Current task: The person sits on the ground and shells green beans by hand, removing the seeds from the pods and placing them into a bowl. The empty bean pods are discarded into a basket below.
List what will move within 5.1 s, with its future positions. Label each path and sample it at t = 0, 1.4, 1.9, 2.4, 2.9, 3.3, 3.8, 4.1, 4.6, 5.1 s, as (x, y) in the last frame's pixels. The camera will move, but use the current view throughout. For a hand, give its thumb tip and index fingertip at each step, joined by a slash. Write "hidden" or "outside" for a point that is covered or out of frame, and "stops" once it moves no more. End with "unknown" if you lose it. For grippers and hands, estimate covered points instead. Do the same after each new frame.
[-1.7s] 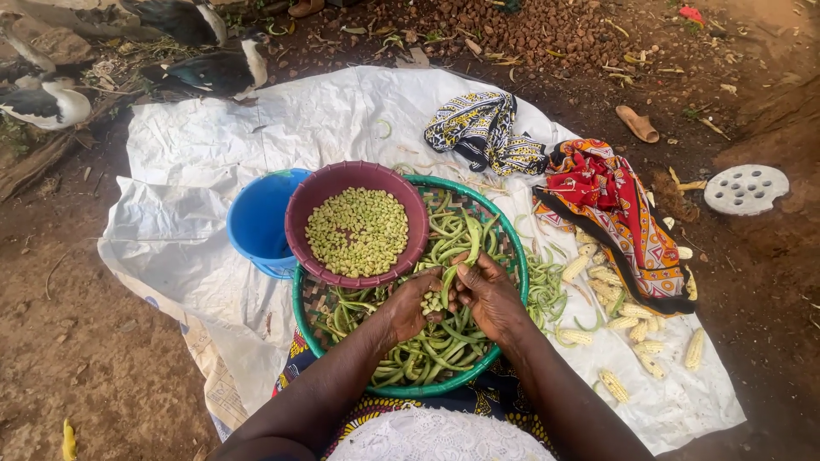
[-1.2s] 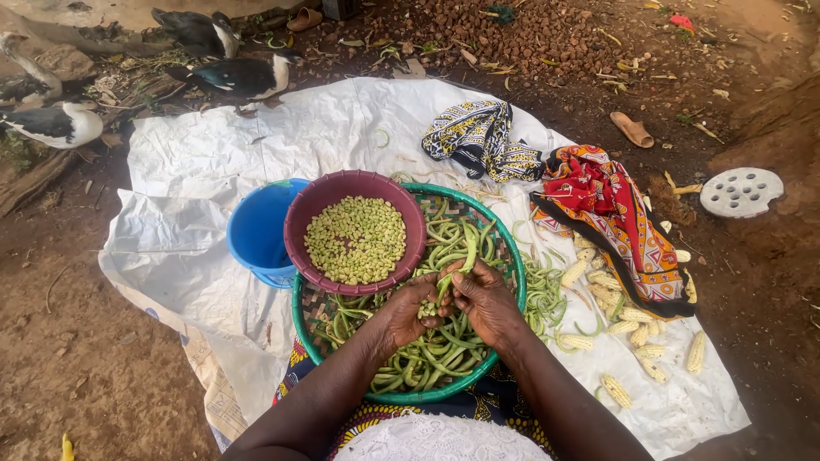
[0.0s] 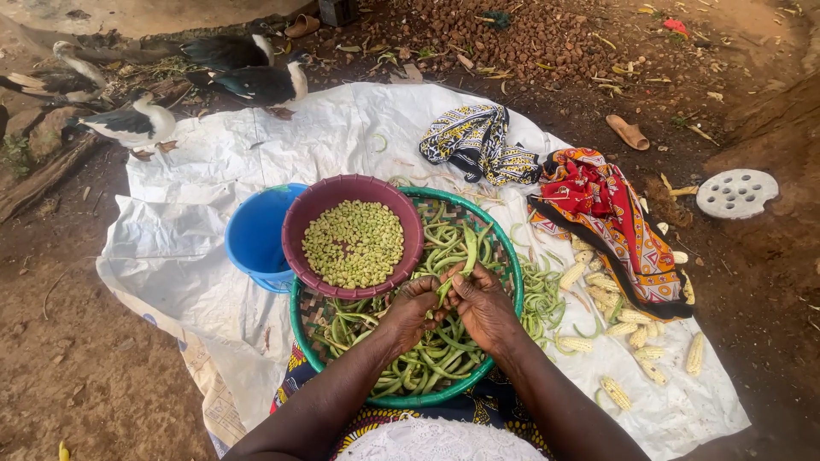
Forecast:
green bean pod: (461, 270) (606, 239) hidden hidden hidden hidden hidden hidden hidden hidden
handful of shelled beans: (430, 315) (398, 281) (392, 287) (396, 284) (347, 248) hidden hidden hidden hidden hidden
left hand: (435, 307)/(437, 300) (393, 254)/(409, 260) (374, 249)/(405, 263) (364, 249)/(410, 251) (315, 214)/(352, 204) (395, 236)/(389, 271) (449, 287)/(450, 291) (451, 293)/(449, 296) (437, 296)/(441, 301) (432, 291)/(444, 286)
right hand: (456, 273)/(452, 273) (591, 246)/(623, 227) (440, 312)/(436, 306) (447, 319)/(446, 311) (453, 338)/(438, 321) (475, 296)/(470, 280) (461, 277)/(459, 284) (454, 281)/(459, 288) (452, 281)/(454, 290) (455, 287)/(452, 289)

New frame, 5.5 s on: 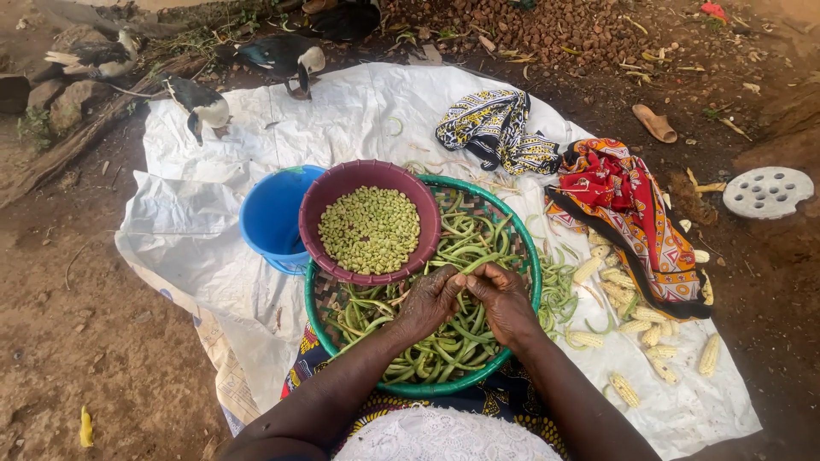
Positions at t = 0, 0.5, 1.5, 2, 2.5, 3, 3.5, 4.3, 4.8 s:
green bean pod: (478, 264) (474, 260) (477, 285) (498, 258) (492, 265) (491, 263) (488, 264) (463, 263) (473, 258)
left hand: (459, 271)/(460, 295) (455, 286)/(460, 281) (467, 286)/(467, 277) (467, 289)/(466, 284) (468, 300)/(474, 294) (468, 307)/(470, 302) (468, 296)/(466, 291) (466, 284)/(466, 291) (469, 283)/(470, 289)
right hand: (469, 276)/(465, 285) (469, 271)/(461, 279) (476, 292)/(477, 283) (490, 278)/(483, 266) (486, 282)/(486, 277) (488, 281)/(483, 279) (481, 284)/(478, 279) (476, 294)/(472, 269) (483, 284)/(477, 268)

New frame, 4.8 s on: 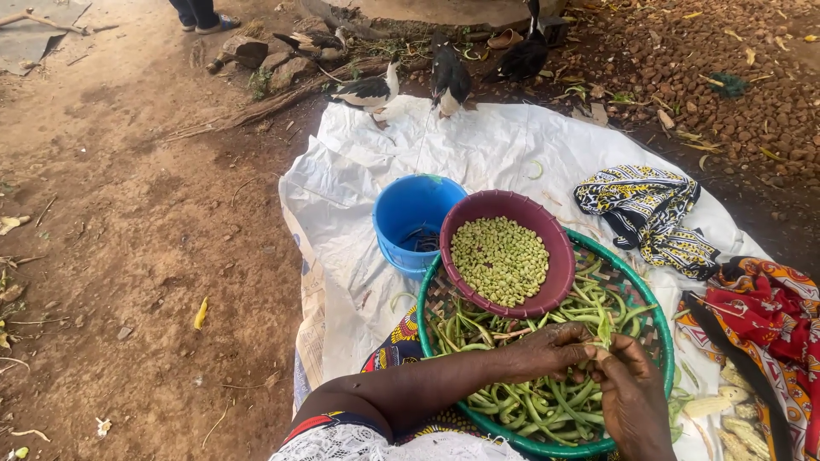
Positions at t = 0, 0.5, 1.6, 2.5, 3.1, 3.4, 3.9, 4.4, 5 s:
green bean pod: (603, 329) (613, 333) (661, 340) hidden hidden hidden hidden hidden hidden
green bean pod: hidden hidden hidden hidden (628, 340) (612, 342) (599, 343) (614, 346) (618, 341)
green bean pod: hidden hidden hidden hidden (621, 400) (601, 396) (598, 401) stops
left hand: (592, 352)/(589, 358) (591, 356)/(586, 349) (579, 295)/(573, 312) (541, 328)/(556, 325) (580, 346)/(586, 341) (579, 355)/(586, 351) (576, 344)/(571, 356) (570, 353)/(571, 358) (590, 352)/(581, 345)
right hand: (604, 360)/(603, 340) (608, 351)/(608, 344) (655, 349)/(650, 334) (600, 359)/(594, 338) (623, 339)/(608, 331) (608, 342)/(599, 338) (598, 343)/(588, 339) (590, 358)/(584, 350) (587, 351)/(587, 344)

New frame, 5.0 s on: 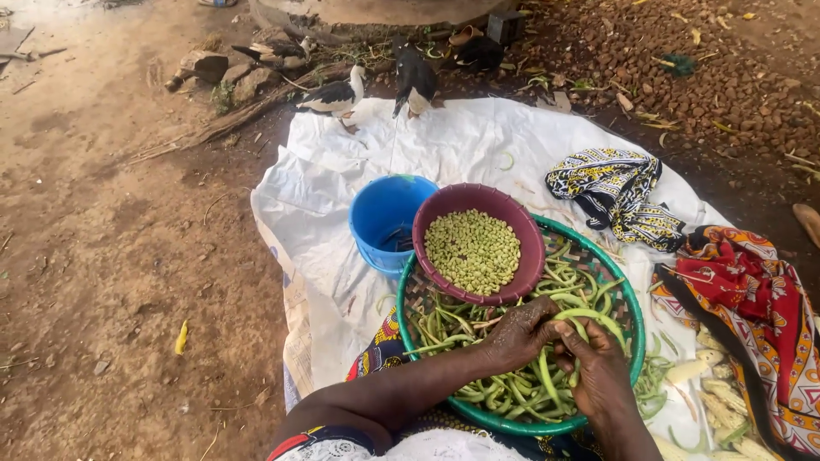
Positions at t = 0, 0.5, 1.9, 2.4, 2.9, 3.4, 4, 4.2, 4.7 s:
green bean pod: (589, 315) (600, 320) (597, 318) (586, 312) (583, 310) (581, 306) (576, 303) stops
left hand: (564, 328)/(555, 323) (560, 342)/(568, 337) (557, 346)/(557, 341) (560, 339)/(551, 332) (547, 330)/(548, 334) (559, 324)/(555, 331) (561, 320)/(551, 330) (559, 320)/(572, 322) (561, 327)/(551, 334)
right hand: (562, 328)/(562, 321) (581, 326)/(584, 311) (585, 324)/(580, 316) (566, 328)/(568, 320) (566, 333)/(564, 330) (569, 326)/(566, 320) (563, 334)/(567, 311) (566, 333)/(568, 311) (568, 331)/(574, 312)

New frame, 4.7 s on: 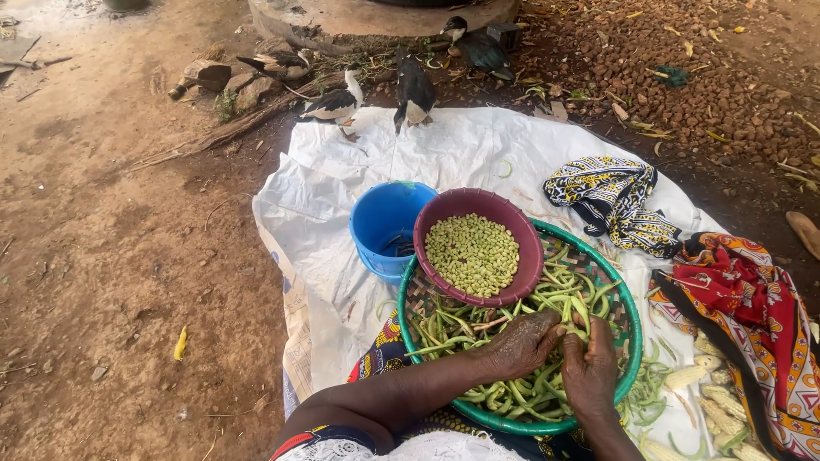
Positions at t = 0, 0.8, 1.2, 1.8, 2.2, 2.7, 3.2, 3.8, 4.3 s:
green bean pod: (575, 307) (564, 329) (565, 324) (566, 330) (569, 325) (562, 318) (572, 314) (564, 318) (570, 309)
green bean pod: hidden hidden hidden hidden (602, 377) (587, 379) (572, 380) stops
left hand: (562, 330)/(552, 338) (558, 326)/(548, 332) (553, 318)/(553, 303) (524, 294)/(534, 301) (551, 323)/(553, 326) (560, 329)/(555, 322) (561, 332)/(561, 332) (551, 331)/(553, 333) (542, 321)/(545, 326)
right hand: (568, 335)/(574, 316) (570, 329)/(558, 325) (580, 325)/(567, 318) (584, 326)/(568, 322) (599, 321)/(576, 321) (576, 329)/(569, 322) (568, 324)/(565, 330) (564, 327)/(566, 335) (563, 329)/(561, 336)

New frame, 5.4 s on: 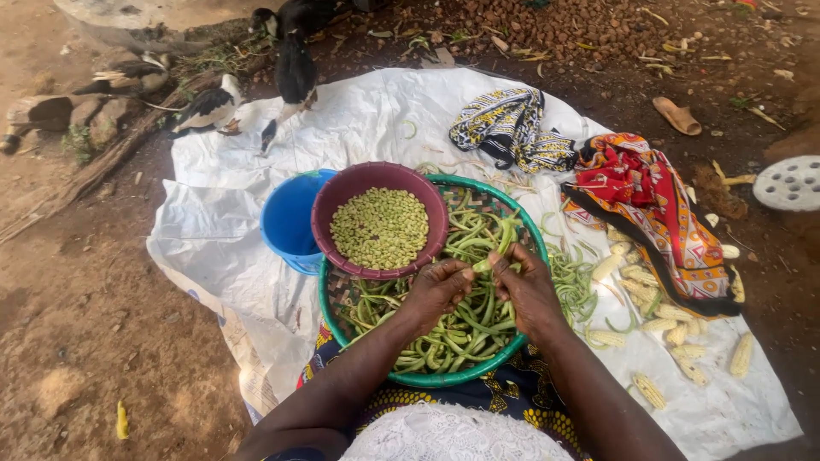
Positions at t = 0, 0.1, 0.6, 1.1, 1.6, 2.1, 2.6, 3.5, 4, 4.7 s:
green bean pod: (500, 243) (527, 231) hidden hidden hidden hidden hidden hidden hidden hidden
green bean pod: (529, 301) (532, 300) (521, 277) (500, 257) (496, 257) (498, 254) (490, 262) (486, 257) (480, 264) hidden
left hand: (467, 273)/(471, 276) (463, 269)/(474, 274) (471, 277)/(486, 283) (480, 281)/(477, 279) (481, 277)/(476, 278) (480, 275)/(474, 280) (469, 272)/(472, 283) (471, 273)/(472, 275) (466, 286)/(474, 277) (452, 260)/(464, 271)
right hand: (496, 253)/(497, 270) (517, 237)/(520, 252) (533, 234)/(515, 224) (486, 266)/(476, 259) (494, 259)/(483, 262) (491, 263)/(483, 260) (481, 280)/(475, 260) (485, 279)/(481, 260) (489, 287)/(477, 272) (515, 265)/(518, 253)

